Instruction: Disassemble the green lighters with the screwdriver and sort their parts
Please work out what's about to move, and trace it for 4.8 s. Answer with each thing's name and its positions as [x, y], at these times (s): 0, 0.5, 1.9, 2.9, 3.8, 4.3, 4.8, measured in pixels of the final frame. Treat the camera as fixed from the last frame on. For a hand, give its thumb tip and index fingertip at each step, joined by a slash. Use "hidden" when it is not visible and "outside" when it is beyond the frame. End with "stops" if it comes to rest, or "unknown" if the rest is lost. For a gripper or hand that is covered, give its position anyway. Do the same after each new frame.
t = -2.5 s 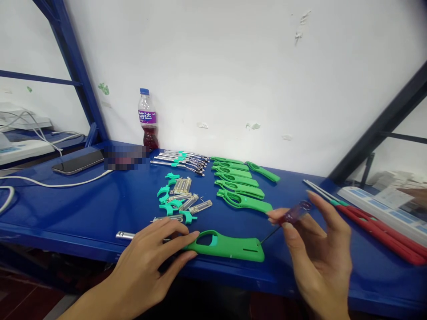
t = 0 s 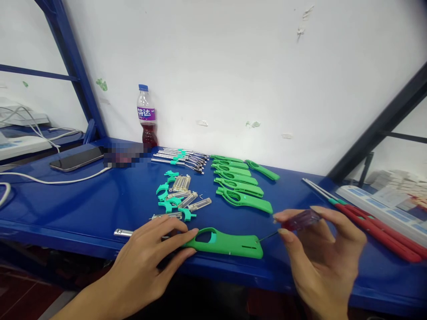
purple-handled screwdriver: [294, 223] [296, 222] [288, 215] [294, 221] [284, 212] [284, 213] [285, 216]
right hand: [279, 228]/[313, 212] [284, 228]/[317, 208] [280, 223]/[305, 193] [276, 228]/[316, 204] [279, 213]/[300, 192] [281, 217]/[304, 189] [269, 219]/[303, 199]

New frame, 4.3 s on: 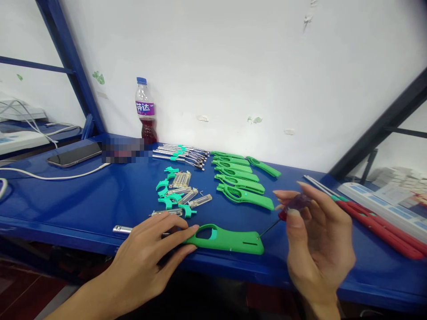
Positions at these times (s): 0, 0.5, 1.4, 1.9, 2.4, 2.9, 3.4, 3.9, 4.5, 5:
right hand: [284, 214]/[310, 186] [272, 216]/[309, 196] [278, 219]/[309, 198] [277, 220]/[312, 194] [272, 221]/[307, 196] [270, 222]/[311, 202] [273, 222]/[310, 201] [270, 221]/[310, 203] [276, 221]/[305, 193] [275, 222]/[305, 196]

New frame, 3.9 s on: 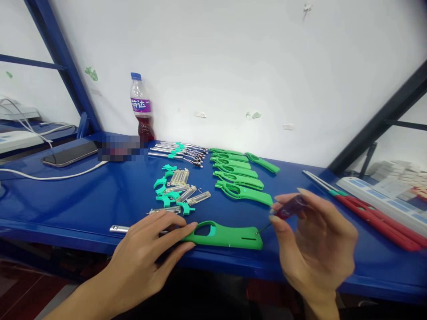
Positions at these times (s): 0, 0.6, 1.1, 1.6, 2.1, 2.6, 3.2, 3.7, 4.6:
purple-handled screwdriver: [285, 211] [283, 207] [286, 208] [285, 237] [261, 237] [263, 246] [266, 254] [271, 248] [205, 188]
right hand: [269, 217]/[308, 197] [274, 217]/[303, 188] [273, 217]/[303, 191] [250, 222]/[285, 250] [252, 229]/[259, 248] [260, 236]/[262, 248] [269, 246]/[262, 250] [261, 234]/[259, 239] [203, 188]/[200, 190]

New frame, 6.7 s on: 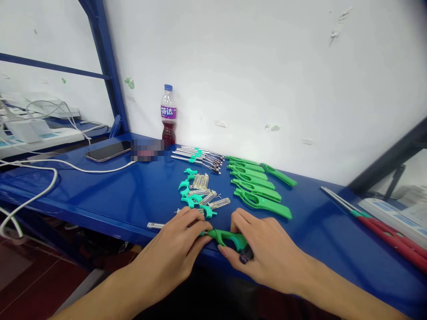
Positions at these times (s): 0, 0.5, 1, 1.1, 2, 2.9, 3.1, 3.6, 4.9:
purple-handled screwdriver: [246, 255] [246, 257] [247, 255] [247, 255] [234, 250] [310, 246] [303, 274] [294, 266] [290, 269]
green lighter cover shell: [235, 239] [235, 240] [235, 240] [236, 240] [224, 234] [299, 232] [310, 234] stops
green lighter base shell: [235, 247] [235, 248] [235, 248] [236, 248] hidden [255, 252] [257, 251] stops
metal nozzle tube with wires: [157, 226] [159, 224] [159, 225] [160, 224] [158, 225] [162, 225] [170, 225] [171, 223] [183, 225]
teal lighter trigger: hidden hidden hidden hidden hidden [238, 244] [239, 244] [240, 241] [172, 196]
clear lighter fuel tank: hidden hidden hidden hidden hidden [269, 245] [265, 244] [264, 243] [264, 238]
left hand: [207, 232]/[215, 234] [205, 232]/[214, 234] [206, 232]/[214, 235] [206, 231]/[215, 234] [206, 230]/[213, 233] [210, 238]/[225, 228] [220, 232]/[232, 236] [213, 235]/[231, 239] [244, 233]/[253, 234]
right hand: [224, 242]/[237, 239] [228, 243]/[239, 241] [230, 242]/[239, 241] [230, 242]/[240, 241] [221, 235]/[227, 237] [286, 235]/[282, 225] [281, 250]/[269, 238] [273, 249]/[263, 243] [279, 250]/[263, 233]

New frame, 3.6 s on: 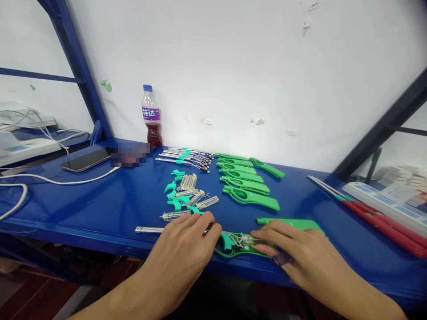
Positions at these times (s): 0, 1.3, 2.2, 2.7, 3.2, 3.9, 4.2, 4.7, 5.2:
metal nozzle tube with wires: [153, 230] [168, 230] [169, 228] [170, 229] [172, 229] [173, 229] [172, 229] stops
teal lighter trigger: [227, 240] [155, 202] stops
clear lighter fuel tank: [252, 239] [252, 234] [252, 234] [253, 235] [257, 231] [257, 237] stops
left hand: [199, 237]/[218, 239] [231, 231]/[240, 231] [227, 231]/[233, 234] [226, 233]/[233, 237] [219, 230]/[229, 235] [239, 235]/[241, 233] [233, 234]/[240, 235] [229, 235]/[237, 239] [230, 235]/[236, 241]
right hand: [261, 243]/[252, 239] [267, 244]/[250, 229] [260, 241]/[252, 232] [259, 240]/[253, 232] [263, 238]/[257, 231] [262, 240]/[258, 236] stops

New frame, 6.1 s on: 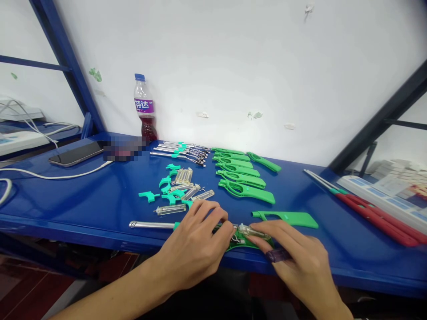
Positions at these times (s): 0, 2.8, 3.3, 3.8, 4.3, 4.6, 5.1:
metal nozzle tube with wires: [163, 226] hidden [208, 221] [191, 176] [181, 149] [183, 154] [183, 160]

